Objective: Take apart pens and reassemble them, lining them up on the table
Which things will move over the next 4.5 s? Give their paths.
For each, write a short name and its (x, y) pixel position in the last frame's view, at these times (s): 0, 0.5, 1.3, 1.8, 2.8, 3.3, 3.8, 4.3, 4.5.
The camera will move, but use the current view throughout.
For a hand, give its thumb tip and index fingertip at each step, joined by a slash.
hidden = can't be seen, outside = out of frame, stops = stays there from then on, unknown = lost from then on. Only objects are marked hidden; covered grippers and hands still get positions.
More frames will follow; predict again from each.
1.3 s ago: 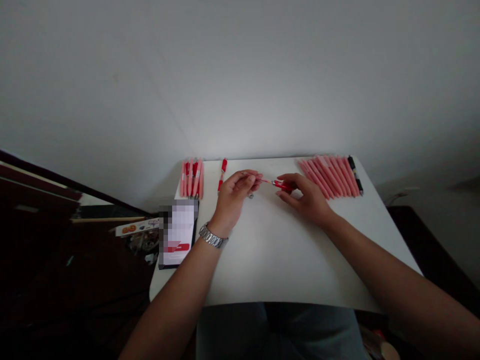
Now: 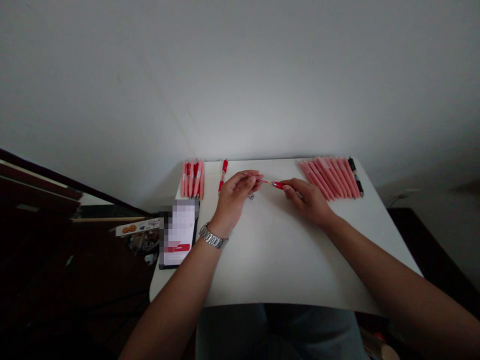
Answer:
red pen grip section: hidden hidden hidden hidden hidden (246, 189) (246, 186) (241, 174) (242, 175)
left hand: (256, 179)/(258, 175) (256, 180)/(259, 175) (256, 180)/(258, 176) (257, 181)/(260, 177) (250, 178)/(253, 173) (247, 195)/(249, 182) (247, 192)/(249, 185) (248, 180)/(239, 170) (242, 175)/(234, 171)

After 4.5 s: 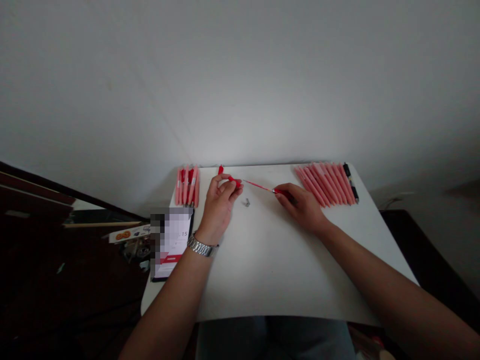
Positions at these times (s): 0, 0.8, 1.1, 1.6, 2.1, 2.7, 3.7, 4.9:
red pen grip section: (236, 183) (237, 181) (238, 181) (238, 182) (240, 184) (247, 187) (252, 185) (256, 181)
left hand: (236, 183)/(229, 179) (236, 181)/(229, 181) (236, 182)/(229, 180) (239, 184)/(231, 180) (242, 186)/(232, 176) (250, 190)/(241, 178) (250, 190)/(241, 177) (239, 201)/(247, 200)

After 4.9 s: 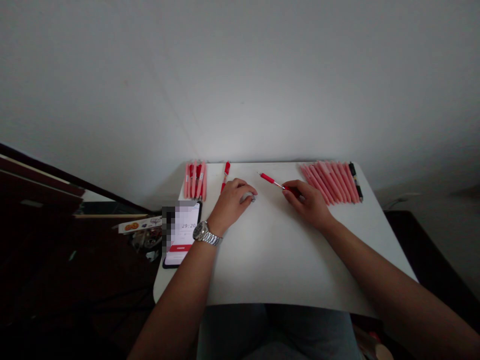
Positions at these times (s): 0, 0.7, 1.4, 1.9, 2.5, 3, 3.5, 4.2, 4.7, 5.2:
red pen grip section: (268, 178) (267, 178) (265, 181) (264, 182) (263, 185) (262, 185) (262, 187) (263, 185) (266, 182) (266, 181)
small pen spring: hidden (249, 198) (248, 182) (249, 178) (249, 181) (250, 182) (250, 184) (252, 182) (256, 178) (256, 177)
left hand: (251, 197)/(258, 196) (250, 195)/(253, 195) (247, 182)/(245, 182) (246, 180)/(246, 179) (247, 180)/(246, 178) (248, 180)/(247, 178) (251, 183)/(249, 179) (256, 186)/(251, 178) (250, 188)/(252, 186) (254, 204)/(255, 199)

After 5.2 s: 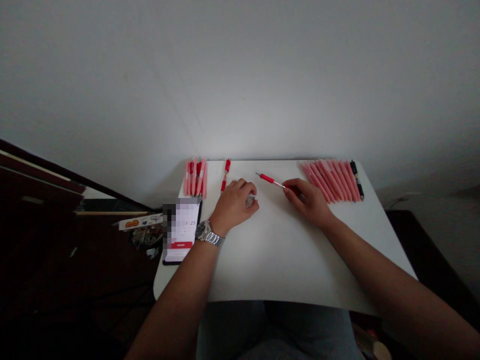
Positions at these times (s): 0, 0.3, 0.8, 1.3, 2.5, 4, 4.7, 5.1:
silver pen tip cone: (253, 198) (254, 198) (252, 196) (249, 187) (253, 179) (256, 179) hidden hidden
left hand: (255, 201)/(256, 196) (254, 201)/(255, 197) (253, 197)/(255, 196) (251, 188)/(253, 188) (250, 179)/(251, 176) (257, 183)/(256, 178) stops

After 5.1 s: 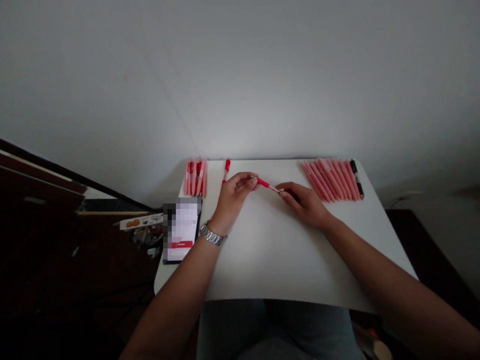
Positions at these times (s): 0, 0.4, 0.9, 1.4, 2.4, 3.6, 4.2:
right hand: (281, 195)/(276, 191) (279, 197)/(281, 190) (288, 189)/(281, 194) (283, 193)/(285, 187) (284, 191)/(287, 186) (285, 192)/(285, 187) (289, 191)/(286, 194)

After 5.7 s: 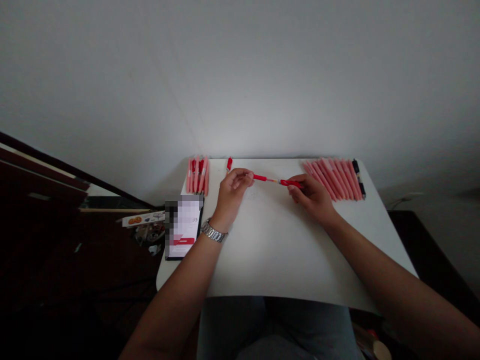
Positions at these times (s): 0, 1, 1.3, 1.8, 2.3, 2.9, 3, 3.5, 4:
red pen body with refill: (282, 182) (289, 192) (288, 191) (279, 187) stops
red pen grip section: (259, 177) (272, 213) (273, 212) (275, 211) stops
silver pen tip cone: hidden (266, 220) (268, 221) (273, 221) stops
left hand: (252, 176)/(251, 174) (282, 208)/(282, 200) (282, 209)/(283, 185) (281, 206)/(279, 175) stops
right hand: (290, 188)/(289, 186) (291, 185)/(292, 195) (290, 184)/(290, 193) (288, 185)/(288, 170) (284, 188)/(284, 172) (282, 189)/(284, 175) stops

